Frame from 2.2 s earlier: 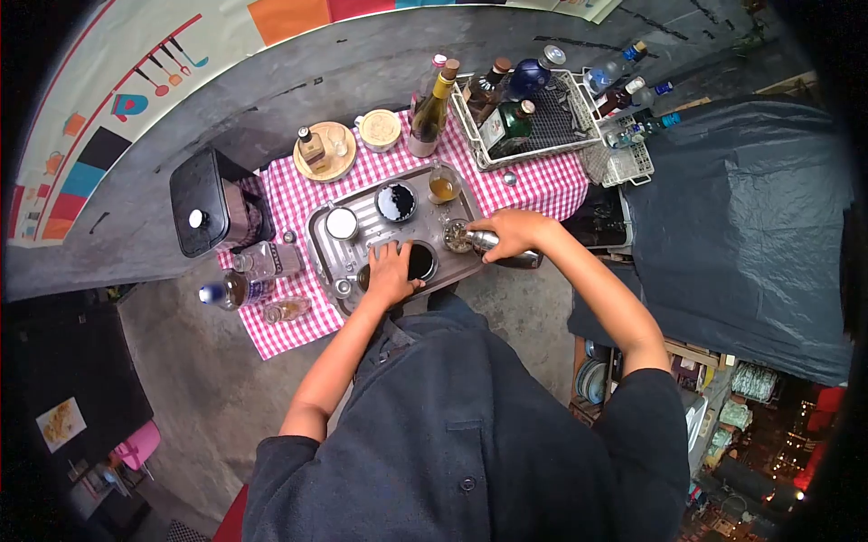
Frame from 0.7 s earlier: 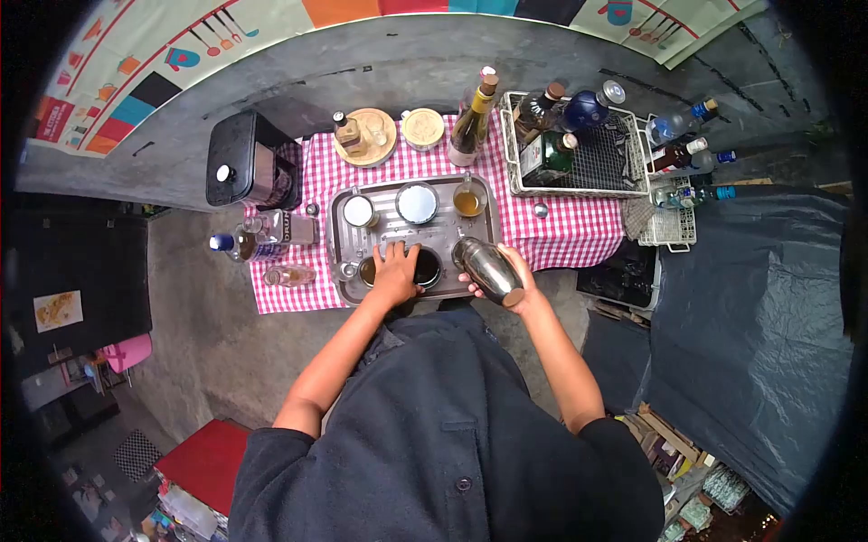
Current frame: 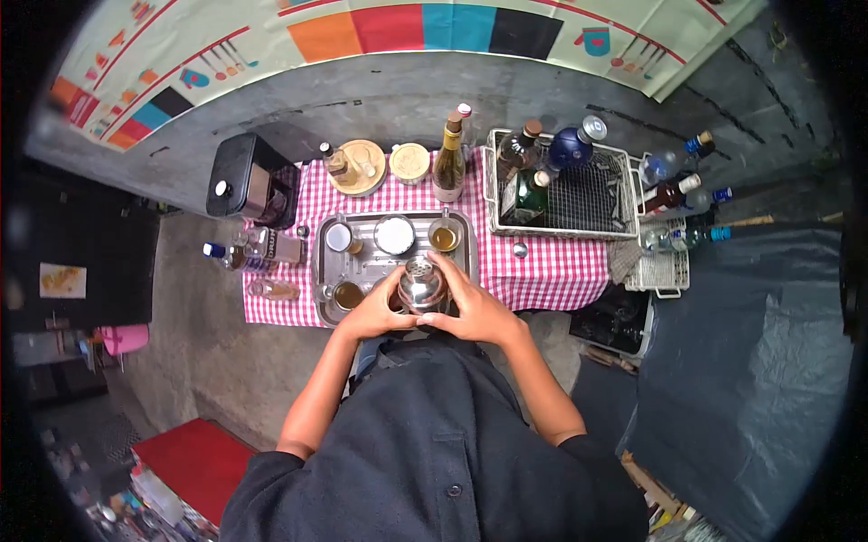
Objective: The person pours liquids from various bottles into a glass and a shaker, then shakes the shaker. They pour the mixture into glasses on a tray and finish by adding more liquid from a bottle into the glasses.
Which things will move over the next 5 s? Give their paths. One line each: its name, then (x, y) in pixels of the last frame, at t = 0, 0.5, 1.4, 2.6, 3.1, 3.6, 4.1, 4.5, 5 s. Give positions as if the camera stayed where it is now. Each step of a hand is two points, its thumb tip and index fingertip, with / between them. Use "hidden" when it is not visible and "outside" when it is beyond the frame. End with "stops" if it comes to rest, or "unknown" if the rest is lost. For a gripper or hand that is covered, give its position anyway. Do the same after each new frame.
steel cocktail shaker body: (422, 298) (404, 296) (340, 302) (196, 291) (232, 290) (331, 306) (415, 328) (473, 287) (498, 228)
steel shaker strainer top: (422, 275) (414, 284) (344, 288) (180, 284) (221, 280) (345, 293) (450, 317) (528, 275) (546, 190)
small steel shaker cap: (519, 249) (518, 250) (357, 273) hidden hidden (367, 283) (466, 308) (536, 258) (545, 166)
left hand: (424, 320)/(418, 263) (417, 315)/(396, 263) (359, 328)/(355, 265) (211, 318)/(204, 253) (237, 324)/(257, 254) (349, 341)/(313, 251) (425, 367)/(422, 288) (484, 335)/(489, 229) (503, 269)/(507, 185)
right hand: (425, 318)/(434, 253) (511, 260)/(522, 237) (361, 283)/(354, 256) (190, 275)/(200, 255) (231, 259)/(247, 255) (332, 307)/(345, 264) (422, 324)/(436, 294) (486, 303)/(499, 246) (532, 220)/(507, 171)

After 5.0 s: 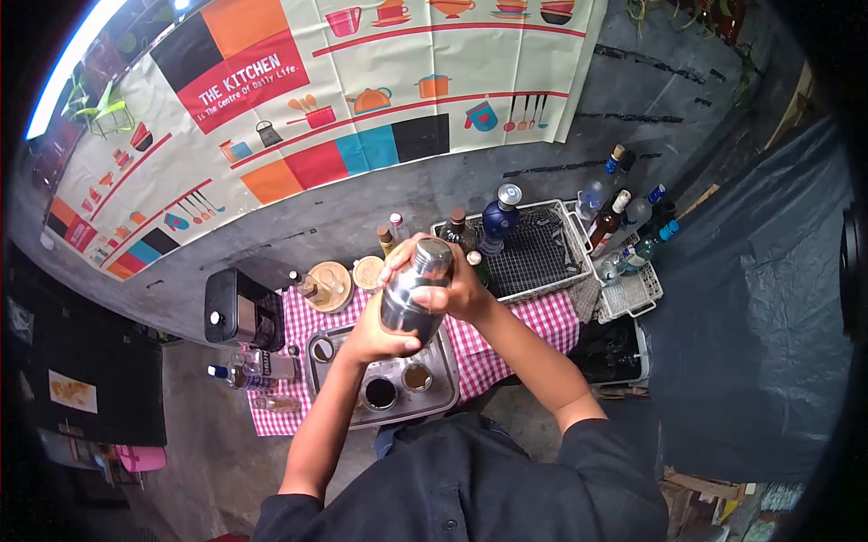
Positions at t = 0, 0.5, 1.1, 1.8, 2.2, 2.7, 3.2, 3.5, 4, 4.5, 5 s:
steel cocktail shaker body: (408, 313) (409, 378) (386, 375) (353, 379) (297, 376) (309, 374) (320, 376) (307, 380) stops
steel shaker strainer top: (426, 275) (462, 336) (484, 327) stops
small steel shaker cap: (433, 255) (477, 321) (489, 325) (484, 328) stops
clear square DRUM liquor bottle: (273, 364) (273, 364) (273, 364) (273, 364) (273, 364) (273, 364) (273, 364) (273, 364) (273, 364) (273, 360) (251, 332)
left hand: (421, 343)/(420, 277) (413, 403)/(401, 360) (402, 397)/(375, 360) (360, 403)/(332, 363) (299, 400)/(276, 358) (241, 416)/(234, 399) (244, 419)/(235, 401) (249, 421)/(238, 401) (271, 415)/(263, 392) (262, 415)/(250, 391) (249, 431)/(240, 415)
right hand: (419, 300)/(399, 270) (461, 338)/(456, 324) (478, 338)/(484, 317) (445, 355)/(454, 325) (288, 397)/(268, 355) (313, 385)/(291, 364) (311, 375)/(305, 368) (303, 384)/(287, 368) (307, 440)/(309, 423) (267, 379)/(261, 345) (235, 352)/(241, 312)

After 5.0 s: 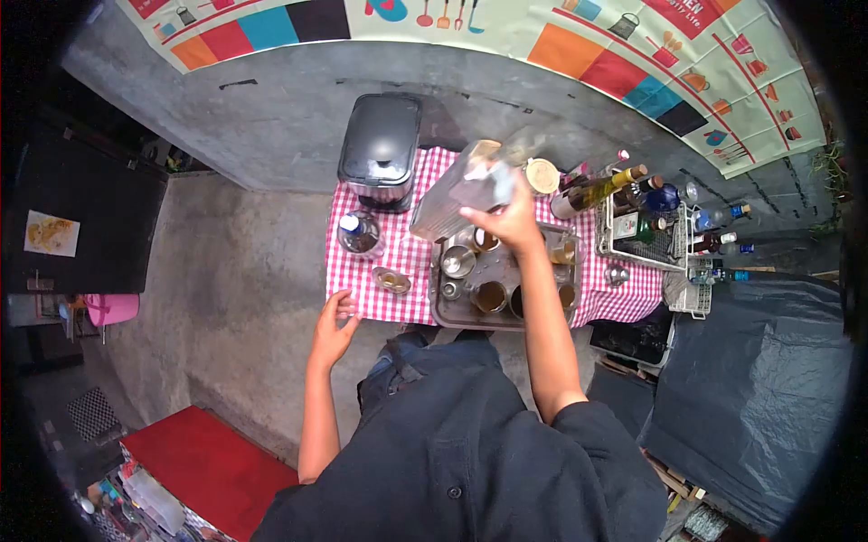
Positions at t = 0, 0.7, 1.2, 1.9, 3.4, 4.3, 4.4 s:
clear square DRUM liquor bottle: (461, 192) (586, 251) (610, 279) (576, 273) (521, 285) (521, 297) (521, 297)
clear shot glass: (450, 289) (450, 289) (449, 289) (493, 290) (426, 281) (430, 288) (430, 288)
left hand: (359, 316)/(349, 291) (454, 315)/(436, 289) (458, 298)/(441, 280) (506, 304)/(495, 271) (435, 300)/(435, 260) (437, 307)/(434, 270) (437, 307)/(434, 271)
right hand: (459, 214)/(480, 165) (576, 282)/(578, 234) (599, 304)/(610, 261) (597, 302)/(594, 256) (558, 317)/(559, 265) (561, 327)/(560, 276) (562, 328)/(560, 277)

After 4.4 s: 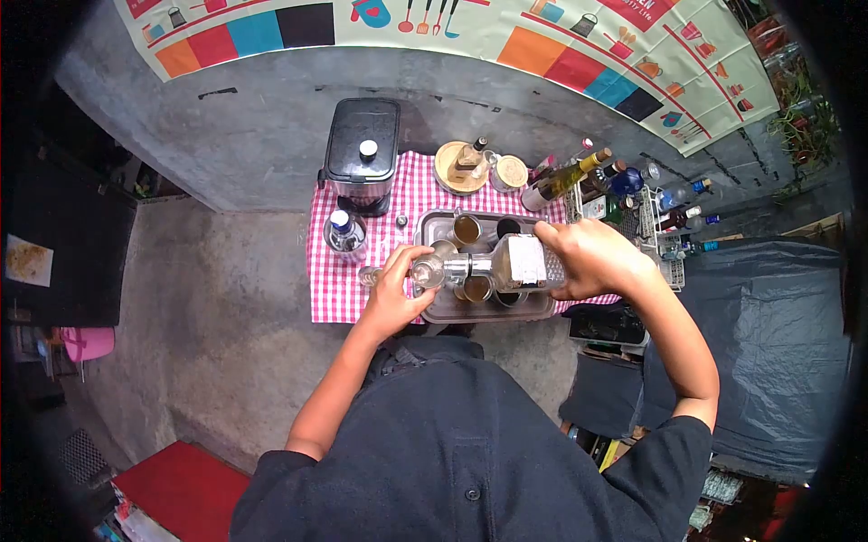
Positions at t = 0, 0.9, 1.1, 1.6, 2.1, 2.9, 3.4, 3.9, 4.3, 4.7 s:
clear square DRUM liquor bottle: (519, 263) (518, 269) (517, 270) (515, 250) (516, 203) (394, 219) stops
clear shot glass: (427, 271) (432, 279) (432, 280) (426, 259) (403, 258) (357, 287) (367, 273) (438, 270) (440, 263) (448, 258)
left hand: (435, 289)/(430, 253) (443, 298)/(442, 260) (442, 297)/(440, 260) (436, 281)/(432, 235) (419, 279)/(401, 230) (375, 305)/(347, 268) (384, 290)/(357, 255) (445, 283)/(432, 256) (452, 269)/(426, 255) (458, 261)/(433, 248)
right hand: (559, 290)/(551, 242) (558, 298)/(552, 250) (557, 299)/(550, 251) (550, 288)/(548, 234) (513, 243)/(515, 170) (394, 235)/(391, 200) (401, 242)/(395, 209) (511, 274)/(511, 241) (542, 284)/(543, 254) (541, 285)/(540, 254)

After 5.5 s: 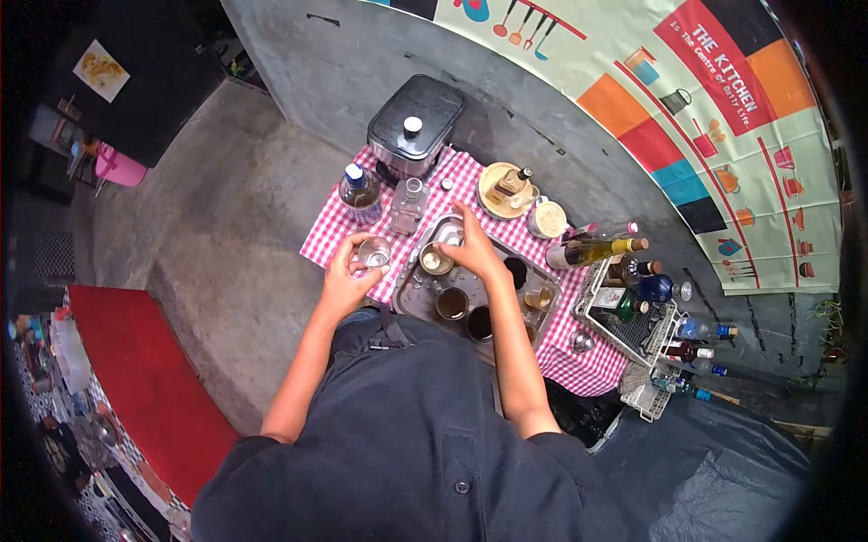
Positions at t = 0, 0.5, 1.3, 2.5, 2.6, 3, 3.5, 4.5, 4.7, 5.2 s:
clear square DRUM liquor bottle: (408, 206) (410, 207) (436, 184) (653, 248) (643, 263) (626, 288) (614, 303) (539, 288) (529, 286) (521, 288)
clear shot glass: (373, 253) (321, 236) (324, 222) (545, 252) (557, 256) (554, 262) (519, 266) (436, 244) (427, 246) (417, 250)
left hand: (386, 271)/(374, 238) (327, 253)/(321, 221) (329, 240)/(326, 206) (544, 285)/(557, 228) (556, 287)/(570, 231) (550, 293)/(569, 239) (517, 297)/(545, 243) (434, 275)/(455, 222) (426, 277)/(446, 224) (415, 282)/(433, 231)
right hand: (437, 247)/(456, 202) (407, 231)/(417, 192) (424, 208)/(439, 182) (622, 286)/(663, 232) (625, 299)/(664, 243) (625, 320)/(652, 265) (620, 340)/(645, 284) (561, 340)/(579, 262) (554, 338)/(569, 260) (549, 342)/(562, 264)

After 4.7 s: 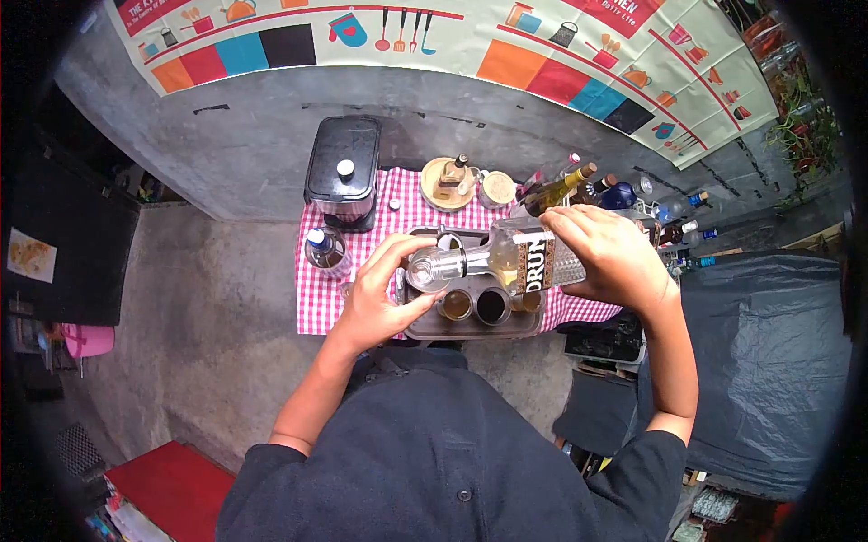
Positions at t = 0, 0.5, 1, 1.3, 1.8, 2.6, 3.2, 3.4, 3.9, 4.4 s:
clear square DRUM liquor bottle: (528, 257) (523, 263) (519, 266) (518, 268) (518, 269) (519, 270) (518, 278) (517, 278) (515, 277) (509, 272)
clear shot glass: (426, 270) (417, 278) (413, 284) (412, 285) (406, 282) (403, 285) (405, 292) (404, 293) stops
left hand: (438, 295)/(433, 243) (430, 304)/(423, 255) (426, 309)/(419, 259) (424, 308)/(415, 261) (416, 304)/(408, 263) (411, 307)/(402, 268) (415, 316)/(407, 272) (416, 317)/(409, 271) (416, 315)/(407, 268) (411, 311)/(403, 268)
right hand: (567, 288)/(549, 219) (566, 293)/(546, 226) (564, 295)/(541, 229) (564, 296)/(540, 231) (560, 295)/(538, 231) (563, 296)/(538, 233) (566, 301)/(539, 241) (565, 302)/(538, 241) (564, 299)/(535, 239) (557, 294)/(529, 236)

